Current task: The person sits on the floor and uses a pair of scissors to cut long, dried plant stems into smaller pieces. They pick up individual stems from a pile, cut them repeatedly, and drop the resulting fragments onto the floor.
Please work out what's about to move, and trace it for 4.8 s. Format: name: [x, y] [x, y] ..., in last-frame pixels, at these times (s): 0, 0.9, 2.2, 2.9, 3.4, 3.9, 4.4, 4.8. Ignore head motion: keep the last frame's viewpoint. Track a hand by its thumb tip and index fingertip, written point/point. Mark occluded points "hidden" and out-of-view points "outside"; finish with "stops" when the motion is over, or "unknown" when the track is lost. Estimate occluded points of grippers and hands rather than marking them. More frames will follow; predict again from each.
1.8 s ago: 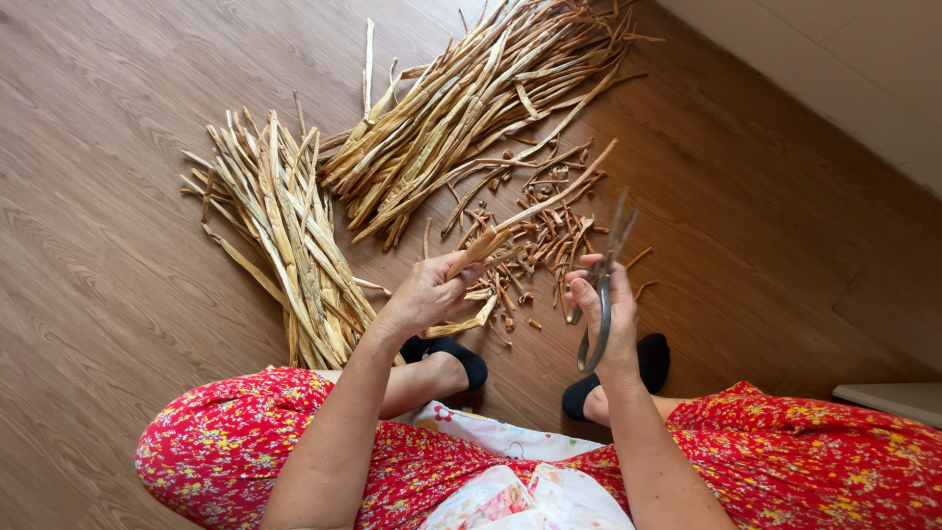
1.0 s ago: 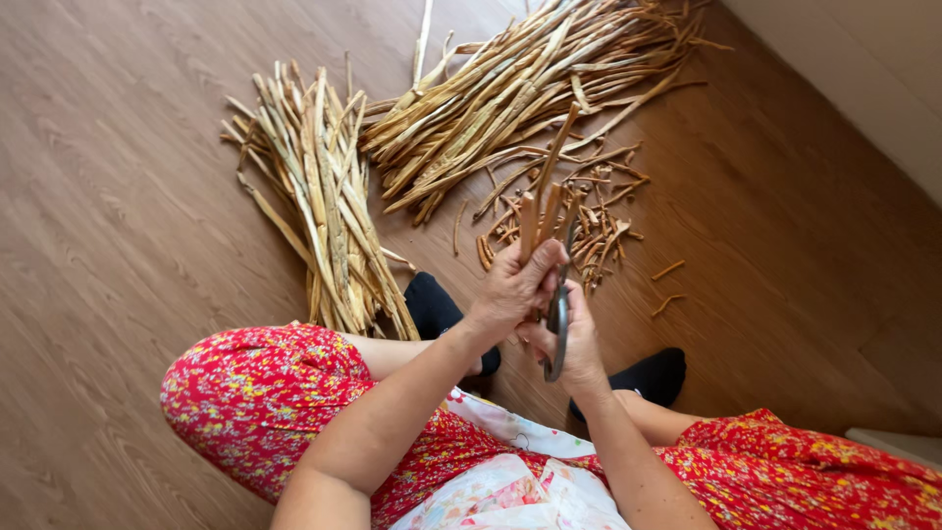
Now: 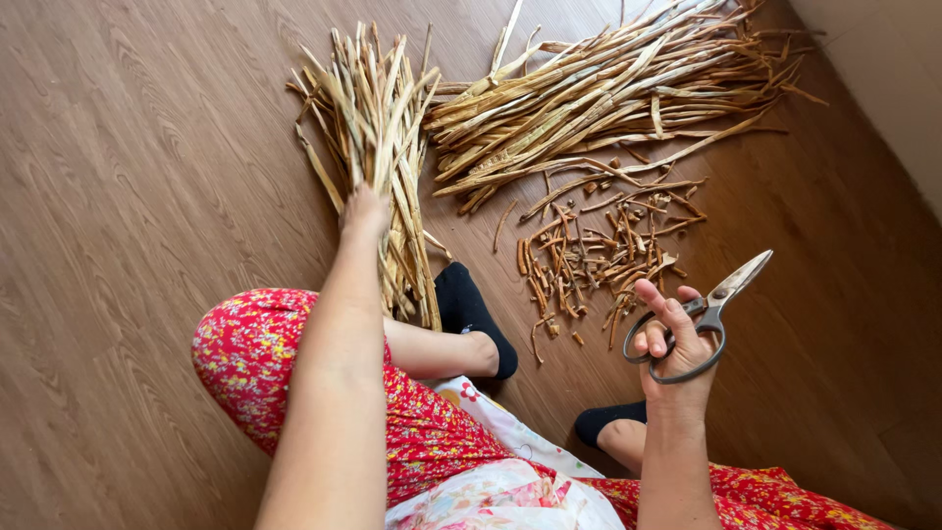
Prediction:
metal scissors: [706, 311] [660, 297] [624, 308] [634, 314] [721, 327] [702, 317] [838, 368] [749, 336]
bunch of dried plant stems: hidden hidden [563, 239] [591, 274] [595, 285] [605, 320] [588, 313] [603, 338]
left hand: [385, 193]/[368, 185] [502, 192]/[495, 145] [567, 250]/[573, 246] [572, 281]/[627, 247] [605, 285]/[619, 295] [614, 330]/[608, 351] [605, 317]/[622, 331] [615, 345]/[631, 357]
right hand: [673, 305]/[683, 292] [629, 297]/[637, 287] [587, 315]/[603, 302] [615, 331]/[607, 324] [667, 322]/[689, 306] [654, 315]/[694, 298] [786, 343]/[808, 336] [698, 327]/[706, 320]

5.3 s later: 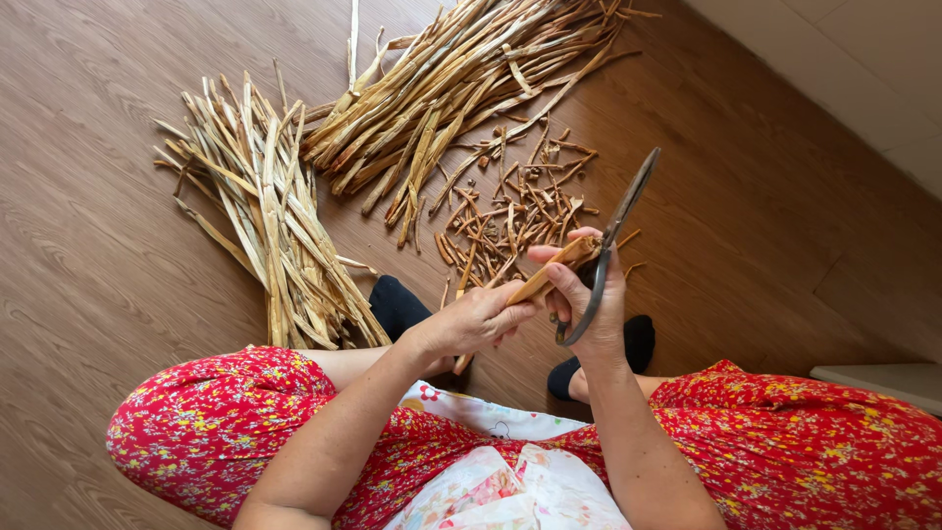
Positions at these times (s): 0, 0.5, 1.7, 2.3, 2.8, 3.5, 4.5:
metal scissors: [605, 247] [598, 256] [552, 276] [564, 278] [589, 251] [550, 281] [507, 276]
bunch of dried plant stems: [508, 299] [460, 265] [452, 267] [466, 266] [481, 293] [395, 227] [393, 206]
left hand: [531, 310]/[535, 308] [482, 251]/[498, 232] [487, 271]/[494, 250] [482, 259]/[500, 244] [531, 289]/[526, 275] [382, 182]/[397, 168] [403, 199]/[422, 205]
right hand: [555, 266]/[573, 237] [557, 279]/[579, 226] [530, 302]/[542, 271] [524, 294]/[541, 261] [537, 273]/[561, 240] [510, 307]/[520, 276] [489, 310]/[506, 265]

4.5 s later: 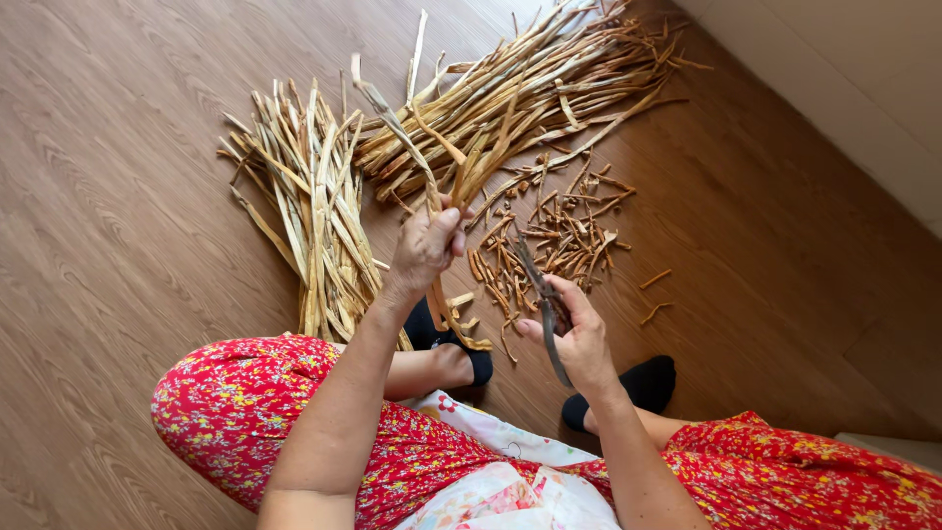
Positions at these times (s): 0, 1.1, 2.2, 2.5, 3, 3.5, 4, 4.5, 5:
metal scissors: [542, 294] [542, 303] [592, 297] [625, 278] [659, 273] [616, 276] [722, 278] [675, 270] [656, 267]
bunch of dried plant stems: [443, 213] [470, 231] [494, 258] [494, 273] [488, 299] [521, 293] [576, 303] [245, 169] [283, 226]
left hand: [454, 209]/[470, 216] [494, 231]/[498, 229] [508, 268]/[510, 259] [508, 287]/[517, 275] [496, 318]/[509, 316] [545, 296]/[556, 277] [548, 328]/[567, 324] [254, 143]/[267, 141] [279, 174]/[261, 182]
right hand: [521, 325]/[542, 283] [521, 329]/[532, 296] [567, 314]/[581, 287] [612, 286]/[606, 272] [639, 281]/[637, 261] [581, 302]/[590, 263] [666, 280]/[690, 251] [642, 269]/[649, 252] [626, 270]/[631, 253]

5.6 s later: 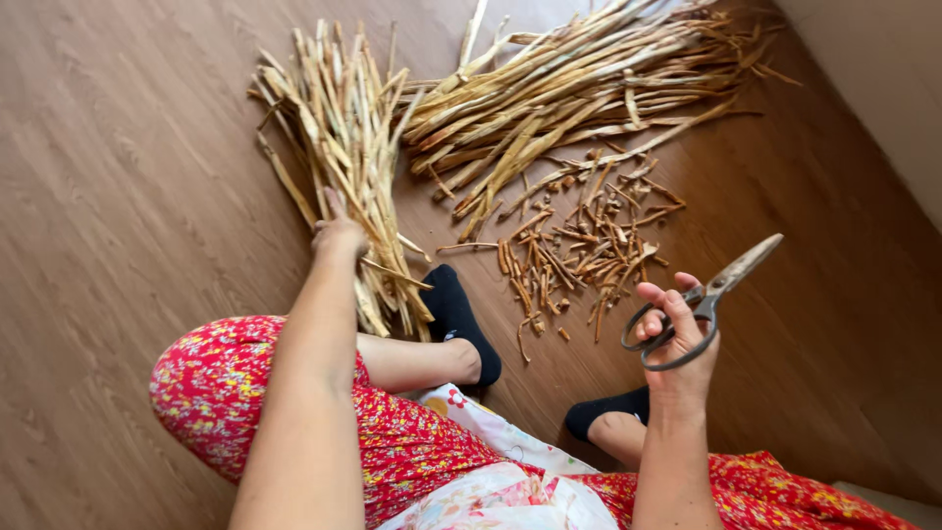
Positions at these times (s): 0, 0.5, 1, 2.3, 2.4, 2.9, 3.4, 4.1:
metal scissors: [704, 299] [673, 293] [648, 287] [591, 309] [613, 304] [639, 313] [677, 295] [723, 302]
bunch of dried plant stems: hidden [520, 154] [531, 154] [610, 269] [607, 272] [611, 296] [601, 298] [607, 321]
left hand: [363, 243]/[322, 186] [477, 189]/[473, 174] [490, 217]/[476, 194] [581, 337]/[571, 343] [582, 307]/[578, 323] [598, 329]/[606, 274] [596, 328]/[605, 305] [599, 342]/[605, 339]
right hand: [674, 294]/[681, 276] [641, 295]/[649, 277] [618, 289]/[624, 277] [572, 330]/[593, 278] [582, 315]/[604, 277] [602, 311]/[610, 289] [624, 305]/[664, 280] [673, 311]/[704, 284]

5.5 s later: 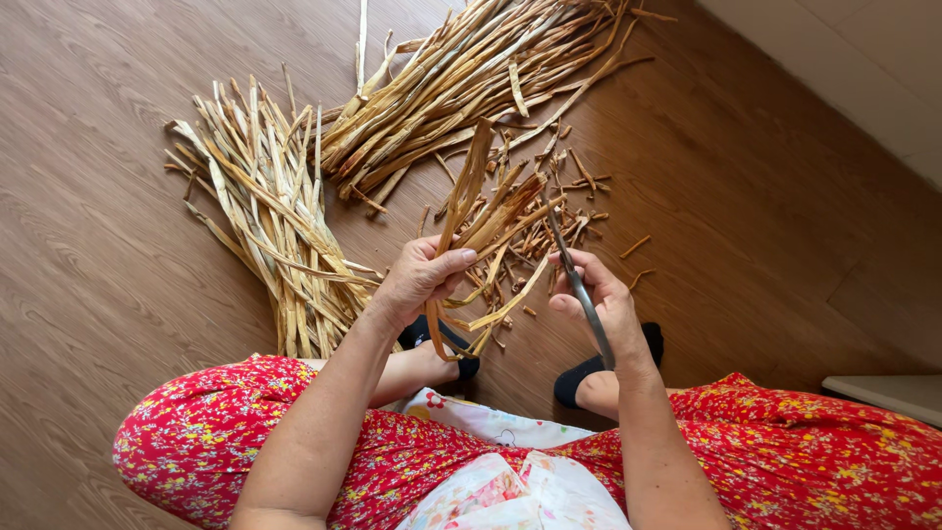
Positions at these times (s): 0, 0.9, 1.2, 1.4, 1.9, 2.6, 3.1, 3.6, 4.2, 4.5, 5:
metal scissors: [574, 277] [564, 284] [567, 286] [578, 275] [573, 280] [581, 283] [597, 257] [617, 259] [691, 256] [682, 275] [540, 299]
bunch of dried plant stems: [449, 258] [442, 250] [449, 257] [445, 257] [455, 266] [464, 297] [458, 270] [507, 296] [542, 272] [546, 278] [357, 204]
left hand: [469, 254]/[468, 259] [466, 248]/[472, 243] [473, 251]/[486, 243] [469, 244]/[480, 242] [479, 264]/[484, 276] [488, 302]/[474, 324] [479, 263]/[480, 287] [529, 299]/[529, 314] [522, 287]/[509, 247] [514, 281]/[559, 291] [351, 167]/[360, 153]
right hand: [550, 302]/[556, 260] [539, 306]/[546, 269] [541, 305]/[549, 281] [552, 294]/[559, 271] [547, 298]/[556, 270] [551, 307]/[557, 268] [569, 277]/[577, 252] [565, 264]/[571, 252] [624, 265]/[648, 238] [610, 277]/[638, 249] [496, 331]/[500, 329]

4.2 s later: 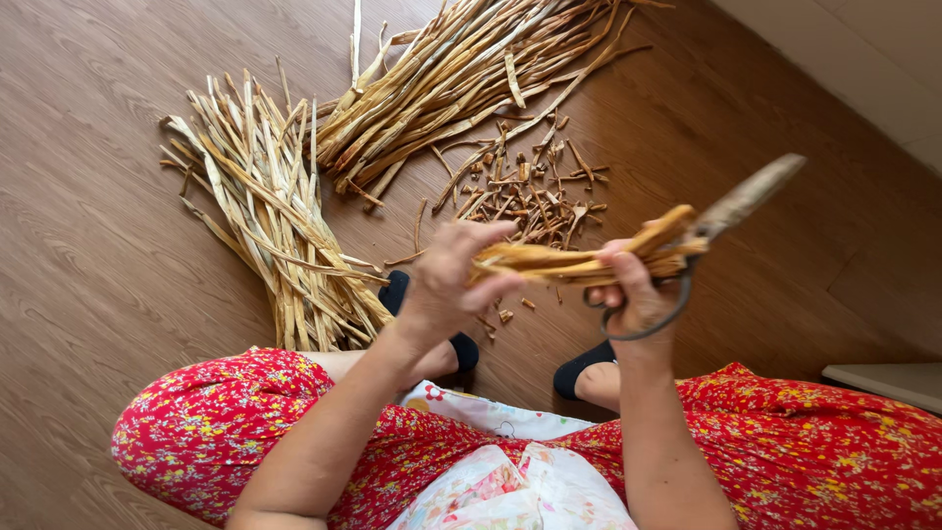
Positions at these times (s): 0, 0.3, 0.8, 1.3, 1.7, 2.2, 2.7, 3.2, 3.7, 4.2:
metal scissors: [687, 246] [678, 266] [536, 293] [597, 254] [562, 266] [577, 257] [577, 286] [539, 279] [581, 260] [592, 246]
bunch of dried plant stems: [537, 265] [541, 271] [350, 200] [363, 210] [430, 215] [459, 235] [450, 229] [458, 244] [442, 225] [450, 233]
left hand: [517, 281]/[503, 240] [509, 274]/[555, 284] [343, 162]/[352, 148] [364, 180]/[386, 167] [445, 208]/[455, 195] [481, 238]/[490, 225] [474, 233]/[480, 219] [485, 250]/[492, 221] [458, 226]/[466, 216] [467, 241]/[477, 229]
right hand: [620, 256]/[644, 229] [606, 268]/[633, 240] [493, 326]/[497, 323] [570, 259]/[580, 249] [535, 287]/[547, 240] [550, 276]/[564, 236] [543, 290]/[553, 252] [517, 303]/[527, 268] [573, 257]/[562, 254] [577, 247]/[570, 247]

